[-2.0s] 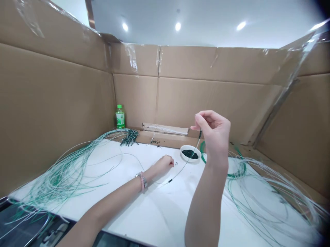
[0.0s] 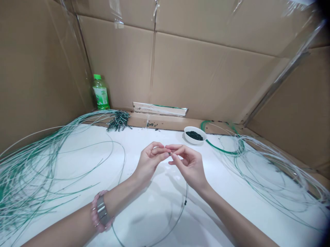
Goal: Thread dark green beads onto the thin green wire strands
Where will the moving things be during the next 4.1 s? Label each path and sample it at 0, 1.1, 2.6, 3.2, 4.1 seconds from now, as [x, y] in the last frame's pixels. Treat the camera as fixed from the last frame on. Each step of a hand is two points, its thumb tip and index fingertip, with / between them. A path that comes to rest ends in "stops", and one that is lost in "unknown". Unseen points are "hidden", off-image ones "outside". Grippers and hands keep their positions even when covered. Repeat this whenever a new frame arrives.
thin green wire strand with beads: [168, 234] [152, 238] stops
left hand: [170, 154]/[162, 148] [169, 154]/[161, 147] [167, 154]/[155, 149] [166, 156]/[158, 155] [166, 156]/[156, 155]

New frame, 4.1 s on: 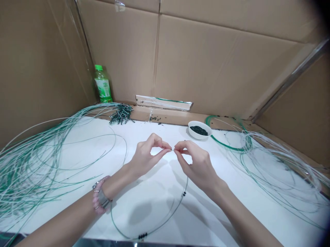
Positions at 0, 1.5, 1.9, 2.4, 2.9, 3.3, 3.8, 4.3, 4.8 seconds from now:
thin green wire strand with beads: [152, 232] [153, 233] [155, 224] [158, 230] [166, 205] [169, 200] [168, 204] [161, 222] [160, 224]
left hand: [170, 150]/[159, 149] [169, 146]/[157, 142] [168, 143]/[154, 139] [172, 145]/[165, 141] [177, 145]/[173, 144] [187, 143]/[182, 143] [176, 140]/[174, 140] [170, 141]/[172, 142] [171, 142]/[173, 143]
right hand: [178, 151]/[175, 153] [171, 150]/[170, 153] [175, 148]/[173, 148] [171, 147]/[171, 152] [188, 131]/[187, 134] [189, 128]/[186, 130] [188, 134]/[187, 136] [175, 145]/[174, 147] [175, 145]/[175, 147]

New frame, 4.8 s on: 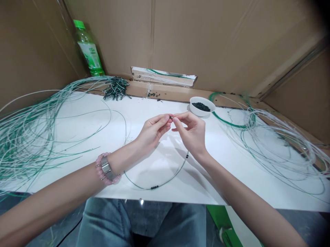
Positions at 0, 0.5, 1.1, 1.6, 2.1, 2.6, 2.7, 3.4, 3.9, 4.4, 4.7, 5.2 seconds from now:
thin green wire strand with beads: [156, 187] [155, 187] [155, 188] [155, 188] [155, 188] [154, 188] [154, 189] [151, 188] [149, 186] stops
left hand: [169, 116]/[171, 116] [170, 116]/[172, 116] [173, 117]/[173, 121] [172, 118]/[173, 119] [173, 119]/[172, 117] [173, 121]/[170, 117] [173, 121]/[169, 116] [174, 122]/[170, 116] [173, 122]/[169, 115] stops

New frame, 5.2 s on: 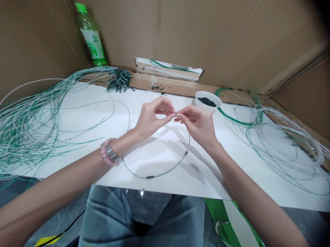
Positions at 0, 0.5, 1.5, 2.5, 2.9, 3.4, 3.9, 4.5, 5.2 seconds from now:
thin green wire strand with beads: [152, 177] [148, 182] [152, 180] [172, 155] [161, 172] [159, 175] [158, 176] [154, 177] [154, 177]
dark green bead: [176, 114] [183, 127] hidden hidden hidden hidden hidden hidden hidden
dark green bead: hidden hidden hidden hidden [175, 106] [181, 108] [180, 110] [179, 113] [180, 113]
left hand: [176, 117]/[172, 111] [173, 116]/[171, 114] [172, 115]/[171, 112] [189, 115]/[187, 118] [177, 106]/[171, 105] [183, 107]/[176, 105] [181, 113]/[177, 104] [178, 116]/[178, 105] [182, 115]/[177, 107]
right hand: [177, 116]/[177, 118] [174, 115]/[176, 119] [175, 119]/[175, 120] [202, 94]/[200, 99] [185, 107]/[184, 111] [183, 110]/[184, 114] [182, 114]/[185, 116] stops

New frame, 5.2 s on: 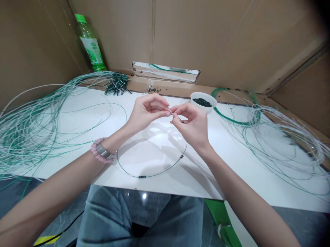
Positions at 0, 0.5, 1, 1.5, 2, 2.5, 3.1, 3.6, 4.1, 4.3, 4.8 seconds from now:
left hand: [173, 116]/[168, 108] [172, 115]/[167, 107] [172, 117]/[168, 109] [172, 117]/[169, 105] [173, 114]/[168, 103] [170, 116]/[163, 104] [171, 112]/[158, 101] stops

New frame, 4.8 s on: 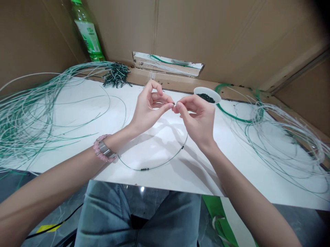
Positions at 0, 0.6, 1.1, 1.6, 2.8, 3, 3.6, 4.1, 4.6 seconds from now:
dark green bead: [174, 104] [174, 106] [174, 107] [173, 107] [173, 109] [173, 111] [174, 108] [175, 106] [182, 124]
left hand: [176, 106]/[162, 96] [179, 110]/[163, 101] [178, 111]/[163, 103] [176, 111]/[166, 105] [175, 114]/[167, 107] [177, 115]/[167, 107] [176, 111]/[167, 105] [175, 108]/[163, 100] [175, 107]/[162, 99]
right hand: [178, 105]/[178, 108] [180, 110]/[178, 114] [179, 111]/[178, 115] [180, 112]/[178, 115] [179, 112]/[177, 116] [178, 111]/[177, 115] [180, 111]/[179, 114] [177, 107]/[176, 111] [175, 113]/[176, 115]

